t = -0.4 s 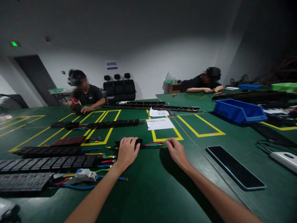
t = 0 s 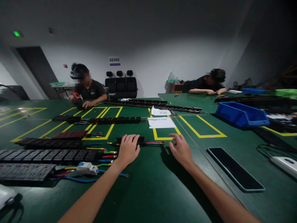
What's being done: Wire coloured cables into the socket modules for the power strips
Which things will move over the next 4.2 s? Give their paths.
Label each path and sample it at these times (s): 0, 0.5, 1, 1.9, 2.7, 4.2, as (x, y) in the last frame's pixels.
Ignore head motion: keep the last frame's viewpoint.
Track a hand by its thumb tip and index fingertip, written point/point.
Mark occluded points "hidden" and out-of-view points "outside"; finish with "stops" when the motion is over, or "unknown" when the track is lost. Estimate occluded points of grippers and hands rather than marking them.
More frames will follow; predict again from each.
left hand: (138, 144)/(140, 136) (139, 144)/(140, 135) (139, 144)/(140, 136) (139, 144)/(140, 136) (138, 144)/(140, 136) (143, 149)/(144, 141)
right hand: (171, 141)/(169, 136) (163, 147)/(166, 151) (163, 146)/(166, 147) (164, 147)/(168, 151) (166, 143)/(169, 145) (167, 143)/(168, 145)

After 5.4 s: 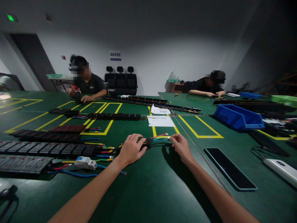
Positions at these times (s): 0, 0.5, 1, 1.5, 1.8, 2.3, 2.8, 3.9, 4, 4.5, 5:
right hand: (171, 137)/(171, 138) (169, 137)/(170, 136) (171, 136)/(172, 139) (170, 137)/(171, 141) (167, 139)/(165, 141) (155, 149)/(152, 146) (170, 138)/(169, 139) (169, 136)/(170, 139) (169, 137)/(169, 140) (172, 134)/(173, 142) (173, 134)/(170, 139)

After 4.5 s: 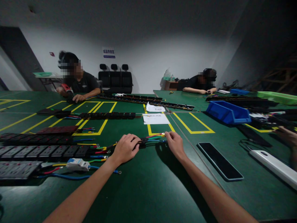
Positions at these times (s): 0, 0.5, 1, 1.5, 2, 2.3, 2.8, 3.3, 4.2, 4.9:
right hand: (166, 131)/(167, 139) (167, 131)/(164, 136) (163, 133)/(166, 136) (163, 133)/(166, 137) (167, 131)/(166, 137) (167, 132)/(165, 139) (161, 133)/(164, 136) (153, 138)/(160, 132) (154, 139)/(154, 128) (152, 141)/(148, 131)

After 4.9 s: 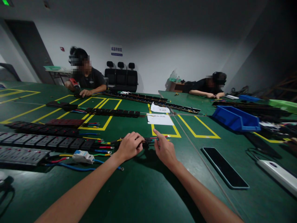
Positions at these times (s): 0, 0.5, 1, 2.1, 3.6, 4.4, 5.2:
right hand: (156, 141)/(153, 130) (168, 136)/(168, 134) (173, 132)/(173, 134) (168, 134)/(166, 139) (166, 139)/(168, 148) (170, 138)/(170, 134) (169, 137)/(167, 134)

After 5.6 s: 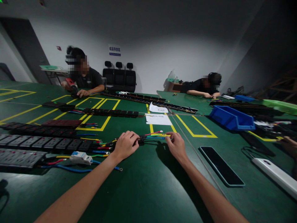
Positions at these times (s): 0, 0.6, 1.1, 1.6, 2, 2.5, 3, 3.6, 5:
left hand: (137, 141)/(139, 139) (137, 141)/(139, 139) (137, 141)/(139, 139) (137, 141)/(139, 139) (137, 141)/(139, 139) (138, 144)/(141, 142) stops
right hand: (167, 136)/(166, 135) (166, 137)/(164, 132) (164, 138)/(163, 130) (166, 136)/(167, 128) (167, 135)/(167, 132) (169, 133)/(167, 132) (169, 135)/(163, 135) (168, 135)/(160, 138) (168, 132)/(162, 136)

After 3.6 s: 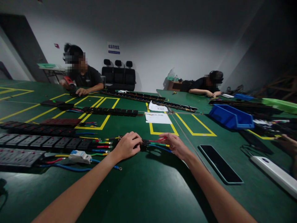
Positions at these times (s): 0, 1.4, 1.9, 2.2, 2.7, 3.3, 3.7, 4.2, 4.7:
right hand: (168, 134)/(160, 137) (168, 130)/(162, 135) (168, 133)/(167, 133) (170, 132)/(169, 133) (168, 133)/(168, 136) (164, 135)/(163, 131) (166, 132)/(165, 134) stops

